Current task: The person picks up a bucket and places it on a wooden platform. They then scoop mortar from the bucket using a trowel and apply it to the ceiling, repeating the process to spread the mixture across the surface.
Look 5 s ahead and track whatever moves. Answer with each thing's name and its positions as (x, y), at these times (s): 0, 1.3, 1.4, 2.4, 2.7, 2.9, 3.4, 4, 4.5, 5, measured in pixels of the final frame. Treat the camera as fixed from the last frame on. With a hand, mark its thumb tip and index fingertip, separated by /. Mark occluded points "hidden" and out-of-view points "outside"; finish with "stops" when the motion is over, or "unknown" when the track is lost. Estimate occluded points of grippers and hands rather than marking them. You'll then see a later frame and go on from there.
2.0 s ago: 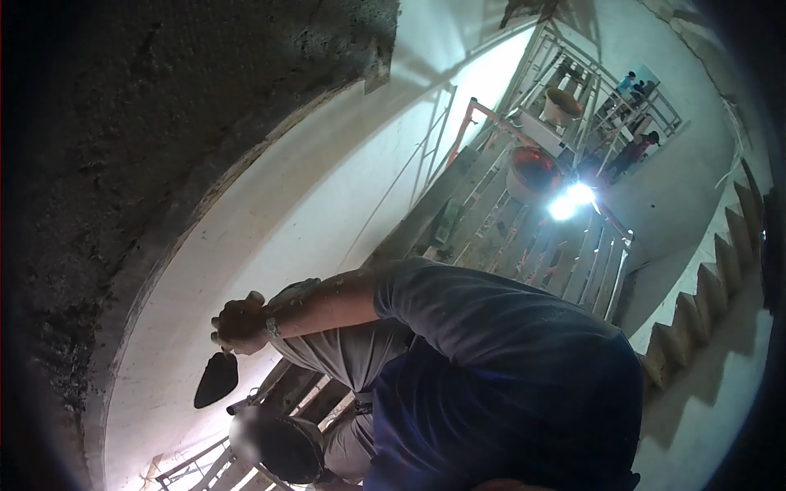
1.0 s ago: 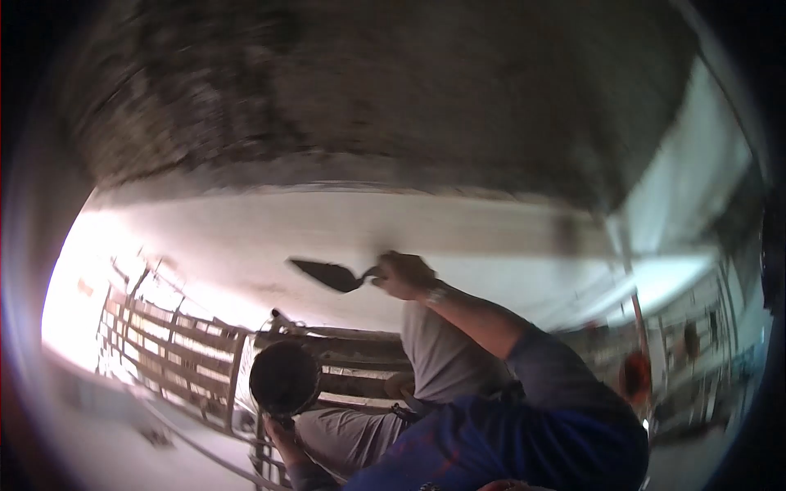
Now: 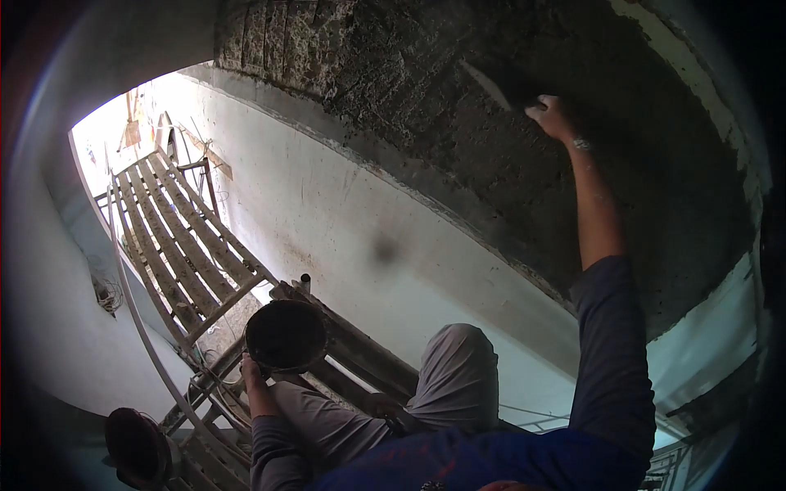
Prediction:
pointed steel trowel with wooden handle: (508, 93) (531, 31) (484, 114) (330, 332) (319, 316) (321, 333) (327, 309) (324, 343) (348, 288) (497, 95)
small black mortar bucket: (286, 336) (287, 336) (288, 336) (300, 332) (302, 333) (300, 334) (304, 333) (303, 330) (296, 331) (295, 331)
left hand: (243, 351)/(257, 353) (242, 352)/(258, 355) (249, 349)/(251, 357) (251, 339)/(264, 345) (255, 338)/(270, 346) (254, 339)/(270, 348) (258, 337)/(273, 346) (257, 334)/(269, 341) (250, 337)/(260, 341) (246, 337)/(257, 342)
right hand: (529, 110)/(542, 99) (550, 70)/(565, 77) (496, 126)/(509, 119) (349, 324)/(348, 321) (348, 309)/(346, 309) (349, 324)/(345, 320) (354, 301)/(352, 301) (345, 341)/(344, 335) (397, 293)/(394, 280) (517, 124)/(526, 124)

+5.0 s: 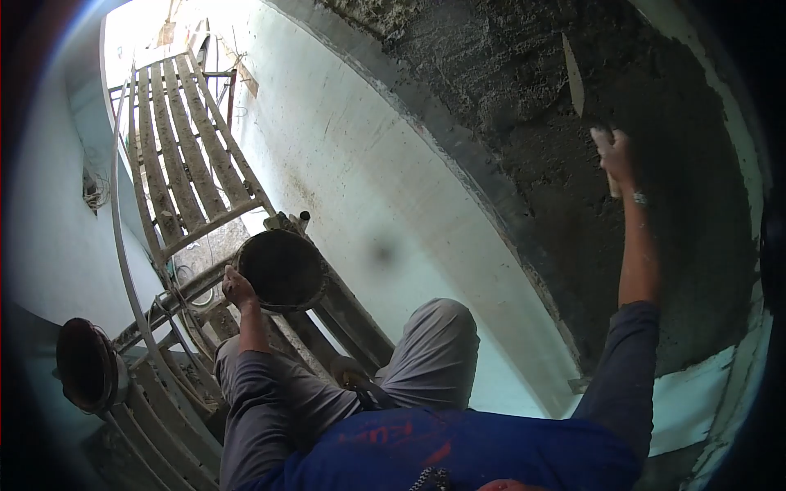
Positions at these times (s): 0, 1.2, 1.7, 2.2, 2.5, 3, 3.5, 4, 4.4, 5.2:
pointed steel trowel with wooden handle: (580, 98) (542, 78) (524, 103) (556, 87) (588, 82) (520, 143) (519, 146) (557, 134) (536, 146) (571, 114)
right hand: (590, 134)/(596, 137) (574, 112)/(573, 115) (541, 126)/(547, 121) (586, 109)/(594, 106) (610, 111)/(619, 106) (549, 174)/(548, 179) (540, 172)/(547, 168) (584, 166)/(596, 161) (552, 177)/(559, 178) (598, 137)/(605, 139)

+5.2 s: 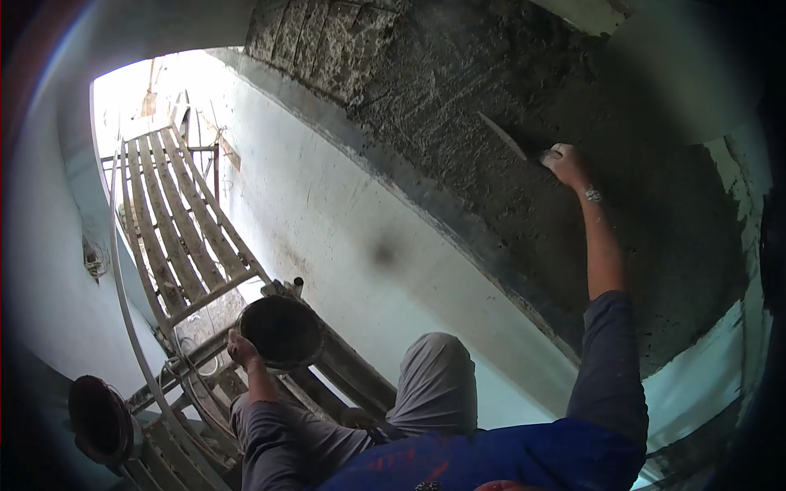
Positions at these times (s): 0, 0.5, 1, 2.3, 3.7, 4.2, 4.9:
pointed steel trowel with wooden handle: (518, 144) (574, 84) (474, 171) (309, 317) (315, 307) (314, 343) (333, 306)
left hand: (229, 330)/(239, 336) (229, 329)/(238, 333) (232, 330)/(243, 336) (248, 331)/(258, 340) (249, 329)/(260, 336) (247, 330)/(259, 340) (238, 343)/(238, 341)
right hand: (546, 157)/(554, 157) (602, 117)/(605, 122) (492, 196)/(495, 189) (338, 310)/(340, 310) (338, 302)/(339, 303) (323, 338)/(327, 335) (376, 304)/(379, 298)

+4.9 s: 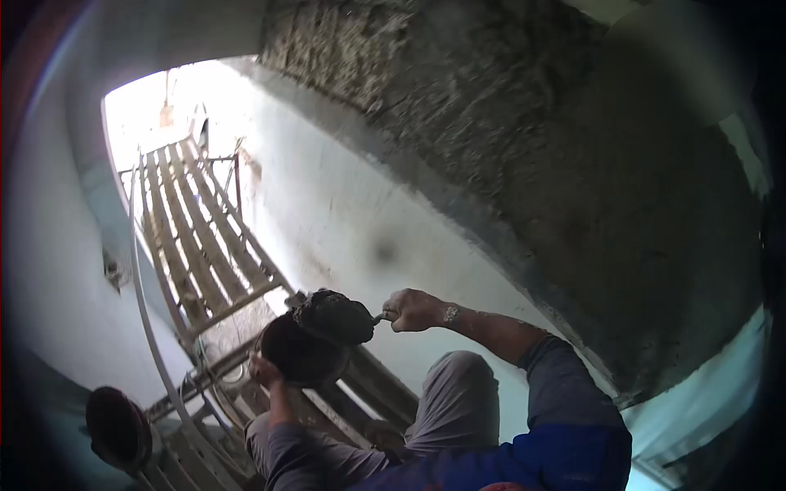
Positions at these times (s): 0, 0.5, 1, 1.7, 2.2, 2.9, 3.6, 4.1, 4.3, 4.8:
pointed steel trowel with wooden handle: (354, 322) (531, 106) (670, 60) (598, 48) (607, 40) (581, 13) (605, 93) (592, 58) (626, 64) (627, 26)
left hand: (259, 356)/(259, 354) (243, 357)/(253, 365) stops
right hand: (398, 319)/(401, 313) (579, 134)/(573, 124) (678, 87)/(678, 96) (619, 68)/(623, 58) (625, 54)/(631, 45) (606, 37)/(606, 48) (626, 137)/(626, 142) (617, 85)/(624, 80) (652, 89)/(660, 83) (656, 54)/(660, 53)

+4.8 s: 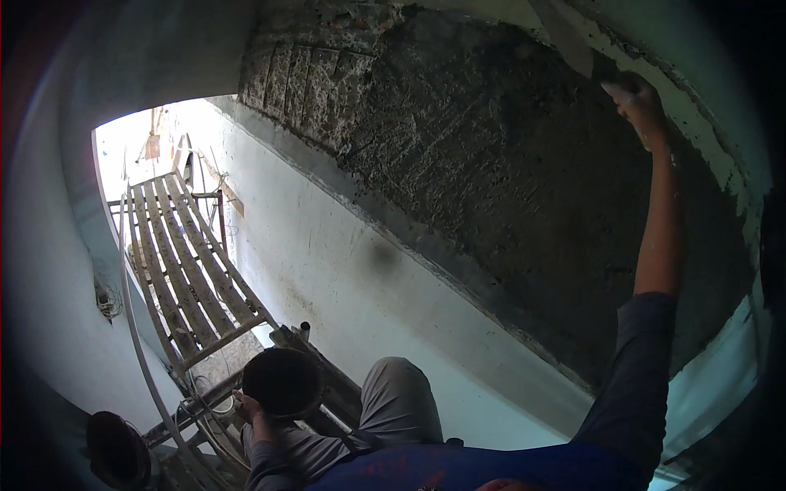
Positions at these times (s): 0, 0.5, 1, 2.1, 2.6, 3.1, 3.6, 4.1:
pointed steel trowel with wooden handle: (578, 56) (579, 63) (483, 76) (601, 72) (518, 53) (507, 58) (558, 46) (611, 76)
right hand: (607, 82)/(614, 78) (598, 88)/(612, 90) (509, 88)/(521, 81) (626, 91)/(634, 82) (546, 72)/(559, 78) (534, 71)/(543, 61) (583, 57)/(593, 52) (631, 95)/(644, 86)

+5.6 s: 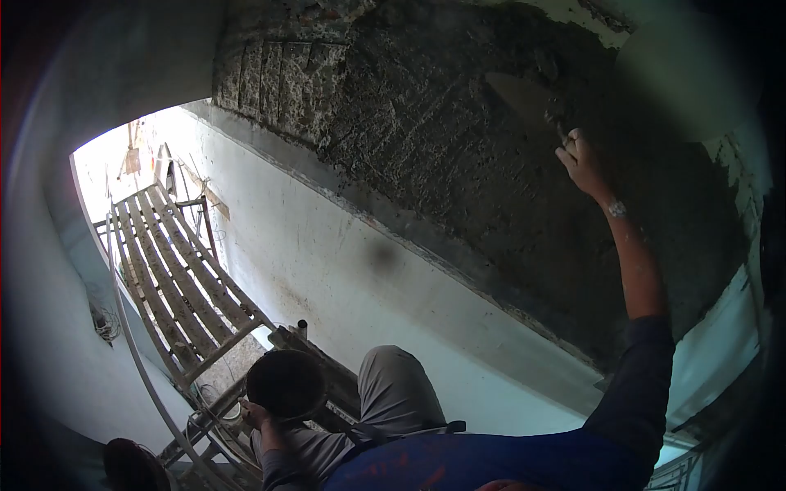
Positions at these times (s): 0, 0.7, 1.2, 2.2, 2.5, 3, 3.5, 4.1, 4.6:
pointed steel trowel with wooden handle: (538, 106) (601, 66) (553, 81) (494, 100) (545, 56) (510, 22) (465, 28) (356, 282) (317, 375)
small black mortar bucket: (285, 385) (285, 385) (285, 385) (285, 386) (286, 385) (287, 386) (285, 386) (286, 384) (301, 379)
left hand: (238, 398)/(246, 403) (236, 398)/(246, 403) (237, 397)/(246, 403) (238, 398)/(248, 403) (237, 399)/(246, 402) (238, 399)/(246, 403) (236, 398)/(249, 404) (237, 398)/(247, 402) (262, 387)/(267, 390)
right hand: (566, 146)/(575, 136) (622, 99)/(626, 91) (578, 113)/(588, 110) (526, 122)/(532, 117) (569, 84)/(574, 77) (527, 58)/(540, 42) (483, 35)/(498, 32) (388, 294)/(396, 292) (339, 373)/(340, 369)

